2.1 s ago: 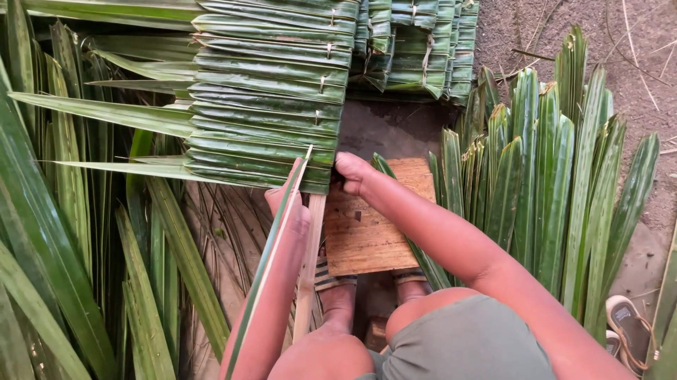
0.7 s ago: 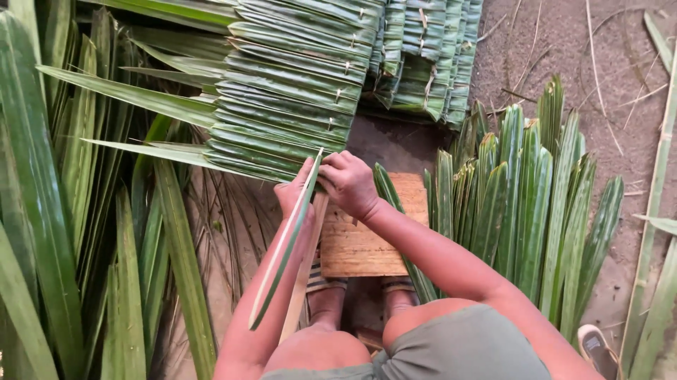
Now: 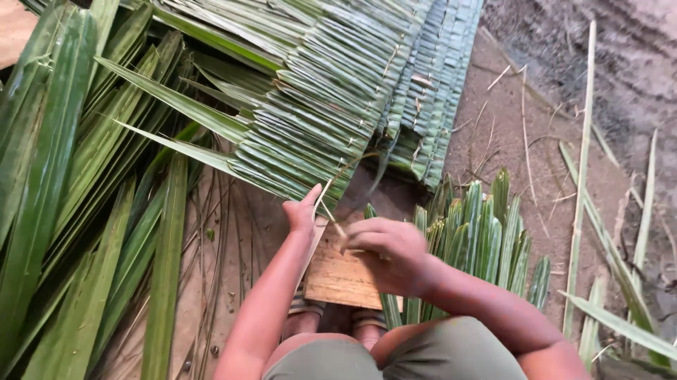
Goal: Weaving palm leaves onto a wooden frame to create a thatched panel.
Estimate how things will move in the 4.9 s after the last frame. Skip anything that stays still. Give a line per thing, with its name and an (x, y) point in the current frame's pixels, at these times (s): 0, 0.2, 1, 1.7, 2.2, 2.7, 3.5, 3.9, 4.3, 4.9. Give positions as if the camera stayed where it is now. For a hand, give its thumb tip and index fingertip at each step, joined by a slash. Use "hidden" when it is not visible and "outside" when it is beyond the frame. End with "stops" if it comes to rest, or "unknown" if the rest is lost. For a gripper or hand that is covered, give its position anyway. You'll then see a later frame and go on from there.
thatched palm panel on wooden slat: (323, 106) (324, 102) (323, 109) (323, 107) (305, 116) (310, 119) (318, 120) (328, 108) (327, 93) (311, 118)
long thin stitching strip: (333, 220) (330, 216) (323, 208) (323, 182) (299, 170) (329, 169) (258, 196) (353, 201) stops
left hand: (321, 182)/(312, 195) (313, 184)/(308, 195) (302, 181)/(289, 192) (304, 176)/(294, 187) (308, 176)/(302, 185) (303, 189)/(301, 203) (309, 183)/(303, 187) (292, 200)/(311, 218) (305, 181)/(328, 208) (283, 185)/(300, 205)
right hand: (361, 245)/(352, 243) (633, 204)/(620, 200) (289, 164)/(292, 157) (300, 159)/(300, 152) (309, 200)/(310, 198) (306, 245)/(304, 213) (289, 305)/(303, 307) (340, 206)/(333, 192) (337, 164)/(351, 141) (400, 242)/(399, 236)

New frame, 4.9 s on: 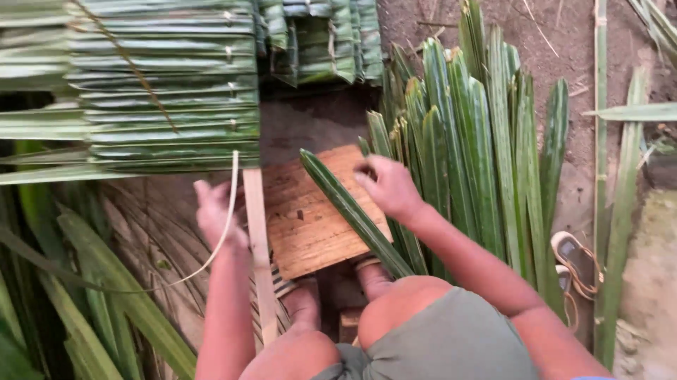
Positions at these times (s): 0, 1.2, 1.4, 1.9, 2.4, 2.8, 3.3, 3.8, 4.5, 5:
long green palm leaf: (362, 222) (364, 225) (355, 224) (346, 222) (345, 222) (294, 241) (245, 186) (239, 191) stops
long green palm leaf: hidden (372, 182) (365, 200) (356, 204) (355, 205) (307, 223) (261, 168) stops
left hand: (194, 184)/(229, 194) (341, 193)/(337, 181) (347, 201)/(340, 185) (348, 199)/(339, 188) (344, 197)/(334, 187) (267, 216)/(257, 212) (179, 171)/(178, 181) (182, 168)/(174, 173) (187, 169)/(180, 176) (231, 166)/(229, 184)
right hand: (356, 178)/(353, 171) (396, 201)/(390, 196) (376, 216)/(376, 210) (364, 223)/(365, 212) (362, 224)/(364, 213) (347, 235)/(350, 228) (267, 175)/(269, 166) (266, 181)/(268, 173) (259, 178)/(265, 171) (260, 177)/(265, 169)

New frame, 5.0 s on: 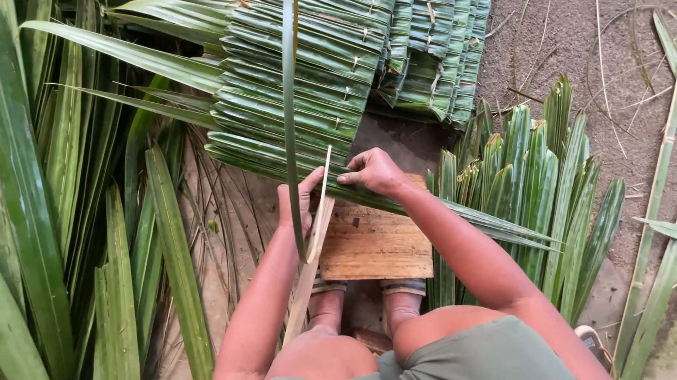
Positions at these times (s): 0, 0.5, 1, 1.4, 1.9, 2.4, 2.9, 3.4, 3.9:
long green palm leaf: (341, 190) (340, 191) (343, 188) (344, 188) (287, 168) (278, 166) (269, 161) (271, 167) (270, 167)
long green palm leaf: (343, 178) (343, 178) (346, 176) (347, 176) (290, 157) (281, 152) (273, 147) (275, 153) (274, 154)
left hand: (327, 165)/(316, 180) (322, 171)/(312, 171) (328, 168)/(321, 173) (332, 163)/(326, 172) (324, 165)/(317, 169) (279, 169)/(288, 171) (310, 158)/(310, 169) (315, 158)/(306, 165) (316, 163)/(309, 169)
right hand: (339, 184)/(345, 178) (353, 182)/(351, 169) (356, 200)/(355, 180) (351, 195)/(356, 179) (332, 168)/(336, 171) (330, 166)/(331, 168) (328, 163)/(330, 165) (325, 159)/(329, 160) (335, 157)/(358, 151)

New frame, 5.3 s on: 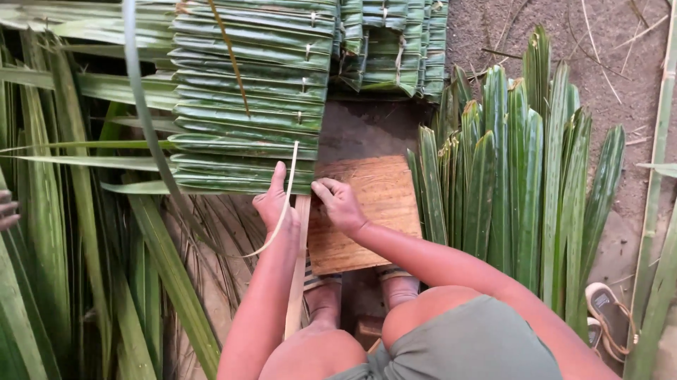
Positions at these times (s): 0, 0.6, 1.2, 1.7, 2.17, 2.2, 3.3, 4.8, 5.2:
left hand: (282, 161)/(282, 180) (286, 155)/(285, 187) (291, 151)/(288, 183) (289, 150)/(285, 182) (286, 158)/(280, 188) (286, 158)/(281, 187) (296, 158)/(290, 176) (284, 163)/(280, 167) (283, 160)/(277, 165)
right hand: (313, 183)/(307, 191) (313, 179)/(310, 189) (314, 166)/(307, 173) (306, 195)/(317, 167) (308, 196)/(312, 161) (308, 196)/(312, 162) (310, 176)/(312, 171) (293, 161)/(298, 158) (297, 157)/(300, 154)

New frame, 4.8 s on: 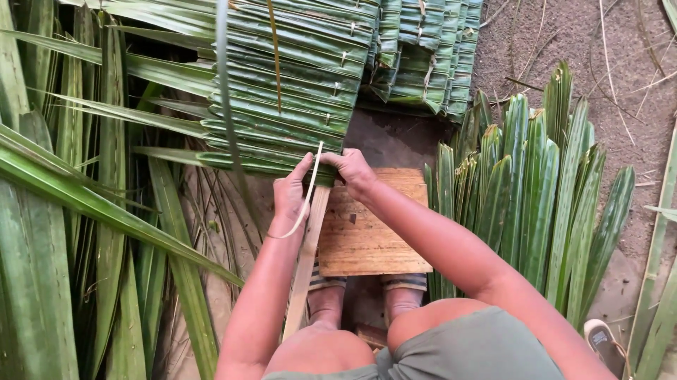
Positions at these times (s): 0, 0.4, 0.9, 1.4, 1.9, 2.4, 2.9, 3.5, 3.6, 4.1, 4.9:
long thin stitching strip: (233, 142) (233, 142) (233, 142) (252, 152) (257, 171) (300, 365) (338, 332) (244, 272) (304, 298) (289, 254) (259, 275)
left hand: (308, 160)/(303, 164) (308, 157)/(300, 162) (313, 154)/(301, 157) (310, 153)/(305, 160) (305, 152)/(304, 152) (309, 151)/(304, 161) (308, 151)/(303, 159) (307, 151)/(307, 168) (307, 150)/(307, 167) (310, 136)/(308, 161) (313, 138)/(303, 159)
right hand: (317, 159)/(321, 157) (322, 155)/(326, 153) (316, 154)/(319, 151) (293, 116)/(294, 99) (272, 89)/(273, 80) (324, 149)/(327, 148) (320, 152)/(325, 153) (319, 149)/(324, 150) (322, 150)/(325, 151) (320, 158)/(323, 154) (332, 158)/(334, 161)

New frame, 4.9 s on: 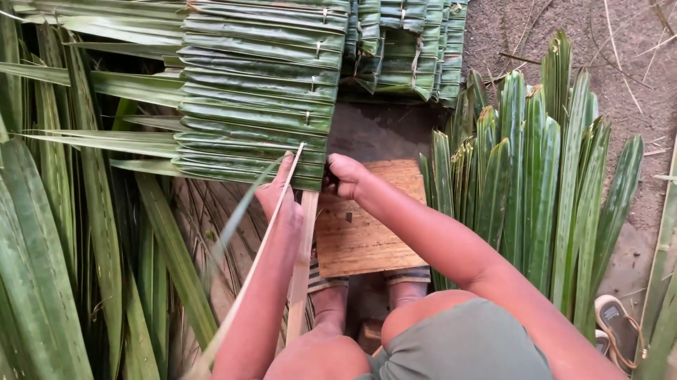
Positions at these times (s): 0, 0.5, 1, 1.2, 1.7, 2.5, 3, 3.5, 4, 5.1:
thatched palm panel on wooden slat: (261, 95) (264, 96) (264, 94) (266, 95) (266, 95) (268, 96) (262, 97) (269, 88) (270, 69) (273, 53)
long thin stitching strip: (238, 301) (216, 266) (272, 296) (272, 297) (241, 292) (265, 288) (268, 276) (269, 151) (290, 306) (304, 188)
left hand: (292, 148)/(286, 169) (302, 144)/(290, 162) (299, 148)/(292, 183) (299, 154)/(292, 185) (300, 149)/(294, 188) (301, 159)/(297, 186) (289, 157)/(290, 179) (299, 163)/(299, 185) (297, 170)/(297, 173) (292, 167)/(291, 180)
right hand: (317, 164)/(319, 166) (318, 168)/(320, 169) (315, 166)/(317, 172) (316, 165)/(317, 171) (311, 166)/(313, 174) (311, 168)/(320, 175) (313, 173)/(315, 174) (295, 223)/(294, 223) (612, 149)/(664, 155) (264, 170)/(269, 164)

